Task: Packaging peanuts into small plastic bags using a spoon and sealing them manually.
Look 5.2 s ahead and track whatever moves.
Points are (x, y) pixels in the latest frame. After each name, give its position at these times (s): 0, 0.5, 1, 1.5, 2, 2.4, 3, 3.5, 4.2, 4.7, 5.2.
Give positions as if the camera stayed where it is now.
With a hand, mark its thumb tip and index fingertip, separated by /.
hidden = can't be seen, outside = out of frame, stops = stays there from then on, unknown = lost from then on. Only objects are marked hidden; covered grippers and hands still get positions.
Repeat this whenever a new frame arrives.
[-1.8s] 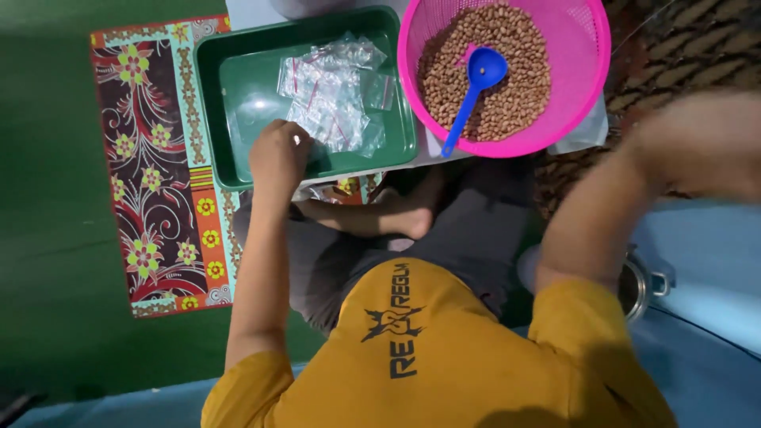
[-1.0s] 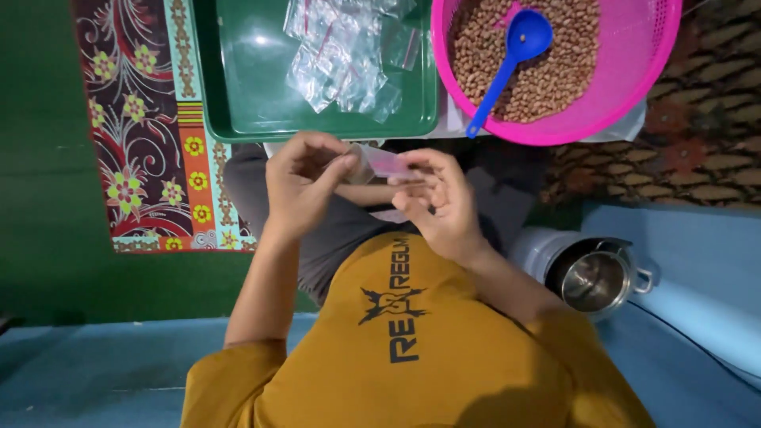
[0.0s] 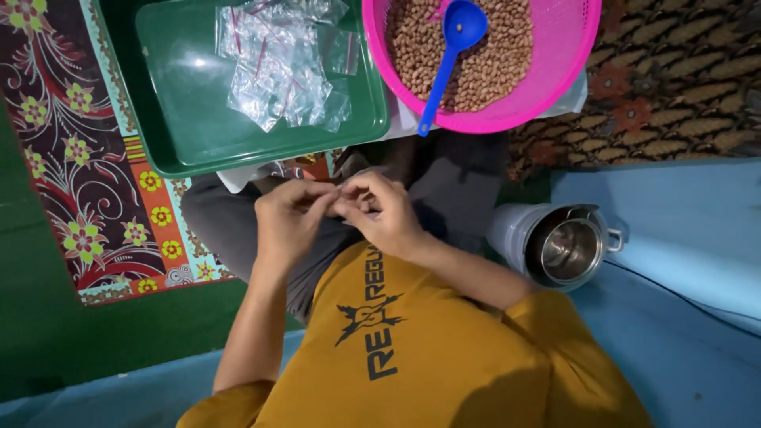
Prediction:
blue plastic spoon: (449, 57) (449, 57) (449, 57) (449, 57) (449, 57) (449, 57) (487, 22) (482, 29) (537, 45) (547, 60) (510, 40)
small clear zip bag: (340, 193) (343, 189) (339, 178) (350, 200) (328, 175) (288, 150) (270, 150) (286, 140) (367, 43) (382, 27) (383, 15)
left hand: (335, 193)/(331, 190) (339, 195)/(334, 194) (338, 208)/(344, 190) (350, 225)/(358, 204) (323, 193)/(330, 180) (275, 157)/(273, 150) (256, 152)/(253, 144) (269, 140)/(267, 130) (359, 36)/(350, 27) (378, 33)/(380, 23) (375, 25)/(374, 14)
right hand: (337, 203)/(347, 194) (347, 191)/(353, 191) (353, 193)/(361, 191) (371, 211)/(379, 204) (457, 157)/(459, 147) (445, 113)/(426, 81) (498, 2)/(490, 11) (482, 16)/outside (516, 44)/(513, 21) (487, 51)/(491, 24) (485, 39)/(476, 18)

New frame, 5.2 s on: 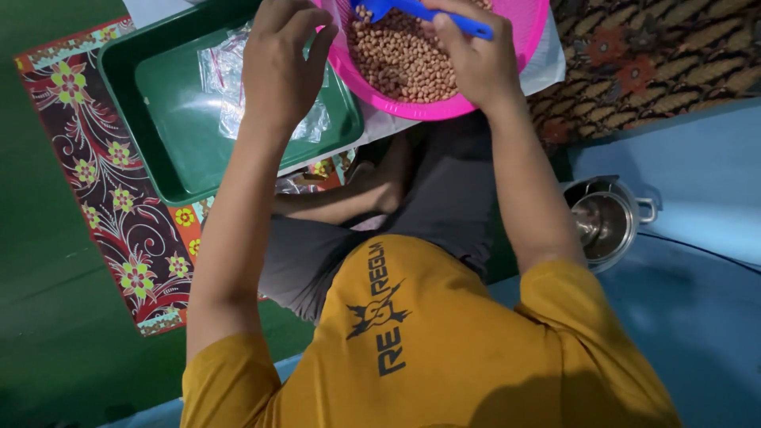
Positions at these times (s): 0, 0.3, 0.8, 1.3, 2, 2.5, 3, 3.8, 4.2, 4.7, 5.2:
blue plastic spoon: (416, 8) (447, 4) (441, 4) (395, 22) (440, 7) (440, 6) (414, 29) (453, 28) (461, 28) (465, 26) (467, 20)
small clear zip bag: (337, 19) (338, 21) (339, 31) (335, 29) (344, 40) (344, 34) (346, 41) (344, 32) (349, 36) (357, 43) (357, 44)
left hand: (331, 29)/(327, 20) (335, 33)/(331, 20) (336, 33)/(335, 25) (333, 33)/(329, 22) (344, 43)/(341, 35) (345, 40)/(336, 19) (349, 41)/(334, 20) (323, 4)/(314, 9) (338, 9)/(329, 9) (351, 37)/(347, 30) (356, 36)/(353, 28)
right hand: (439, 20)/(427, 2) (463, 25)/(455, 3) (473, 30)/(465, 6) (418, 44)/(409, 22) (461, 33)/(455, 10) (475, 37)/(468, 12) (434, 72)/(429, 48) (472, 48)/(466, 28) (472, 49)/(472, 27) (479, 47)/(476, 25) (491, 41)/(485, 20)

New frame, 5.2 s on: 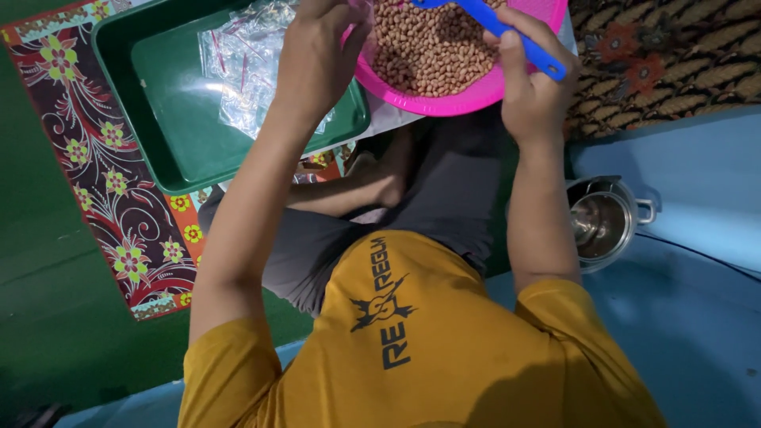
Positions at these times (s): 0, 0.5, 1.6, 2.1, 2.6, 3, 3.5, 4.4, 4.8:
blue plastic spoon: (482, 13) (451, 24) (421, 46) stops
small clear zip bag: (367, 33) (363, 27) (292, 222) (288, 224) hidden hidden hidden hidden hidden
small clear zip bag: hidden hidden hidden hidden hidden hidden (222, 108) (326, 199) (310, 202)
left hand: (368, 25)/(364, 17) (361, 29)/(358, 7) (274, 227)/(271, 216) (278, 230)/(279, 225) (292, 247)/(294, 233) (301, 245)/(302, 233) (233, 128)/(209, 108) (313, 206)/(322, 198) (308, 206)/(307, 201)
right hand: (507, 36)/(501, 14) (453, 54)/(450, 28) (304, 215)/(299, 212) (300, 220)/(294, 220) outside (316, 62)/(303, 58) (310, 245)/(305, 239) (327, 180)/(331, 171) (306, 187)/(305, 177)

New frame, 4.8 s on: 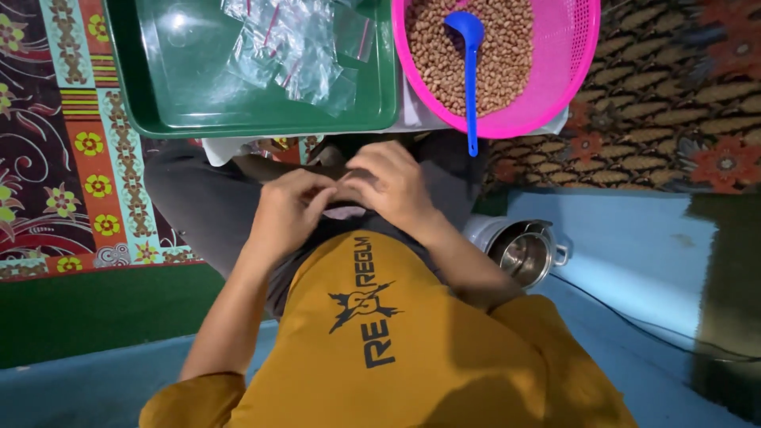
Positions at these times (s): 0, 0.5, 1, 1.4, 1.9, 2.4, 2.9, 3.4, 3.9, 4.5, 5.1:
blue plastic spoon: (471, 69) (471, 69) (471, 69) (471, 69) (460, 70) (493, 47) (491, 29) (493, 34) (448, 34) (455, 51) (490, 52)
small clear zip bag: (341, 190) (334, 175) (342, 183) (346, 191) (346, 180) (354, 135) (404, 24) (403, 32) (413, 29) (409, 15) (419, 18)
left hand: (334, 193)/(334, 188) (339, 203)/(328, 196) (331, 197)/(341, 196) (344, 205)/(342, 201) (325, 197)/(341, 185) (330, 144)/(342, 127) (396, 44)/(401, 26) (397, 45)/(400, 36) (399, 41)/(400, 26) (398, 32)/(405, 21) (404, 29)/(422, 11)
right hand: (344, 174)/(348, 164) (337, 191)/(343, 188) (346, 196)/(357, 195) (400, 179)/(414, 186) (475, 81)/(490, 61) (560, 98)/(554, 73) (576, 98)/(567, 76) (578, 99)/(570, 78) (516, 117)/(523, 100) (511, 94)/(516, 81) (561, 106)/(561, 91)

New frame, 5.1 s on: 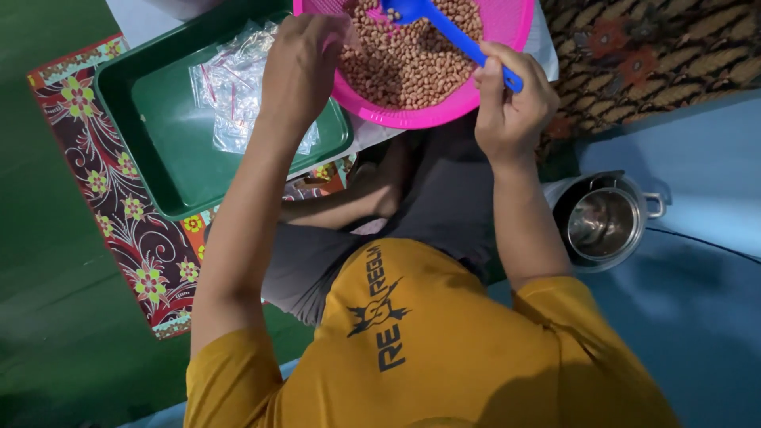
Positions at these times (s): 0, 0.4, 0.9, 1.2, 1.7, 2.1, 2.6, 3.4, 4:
blue plastic spoon: (446, 27) (463, 24) (467, 24) (469, 25) (412, 38) (416, 40) (434, 29) (411, 58) (398, 49)
small clear zip bag: (345, 33) (349, 27) (355, 20) (355, 35) (350, 29) (352, 38) (349, 34) (351, 44) (344, 149)
left hand: (337, 48)/(344, 27) (339, 48)/(336, 23) (338, 30)/(336, 20) (342, 29)/(336, 26) (353, 41)/(342, 22) (351, 36)/(348, 27) (350, 49)/(346, 23) (342, 21)/(320, 37) (345, 164)/(328, 129)
right hand: (490, 59)/(485, 44) (497, 60)/(494, 45) (520, 61)/(515, 44) (525, 63)/(518, 45) (445, 91)/(446, 77) (444, 75)/(443, 60) (488, 70)/(483, 51) (405, 146)/(417, 81) (358, 148)/(361, 152)

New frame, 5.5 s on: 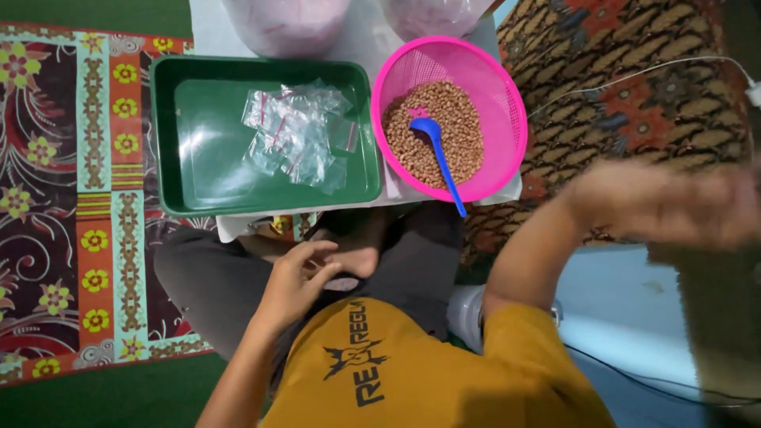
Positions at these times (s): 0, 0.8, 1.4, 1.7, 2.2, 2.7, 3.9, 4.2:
blue plastic spoon: (440, 156) (440, 156) (440, 156) (440, 156) (440, 156) (440, 156) (450, 182) (467, 172)
small clear zip bag: hidden hidden (275, 174) (339, 237) (347, 255) (340, 236) (357, 250) (347, 223)
left hand: (341, 269)/(337, 248) (288, 173)/(284, 160) (270, 196)/(264, 194) (344, 267)/(335, 266) (334, 263)/(335, 257) (344, 262)/(338, 258) (350, 262)/(353, 248) (342, 230)/(344, 221)
right hand: (738, 183)/outside (361, 289)/(354, 278) (359, 277)/(349, 254) (340, 242)/(341, 241) (354, 243)/(359, 233) (341, 261)/(349, 254) (437, 230)/(464, 203) (465, 186)/(467, 173)

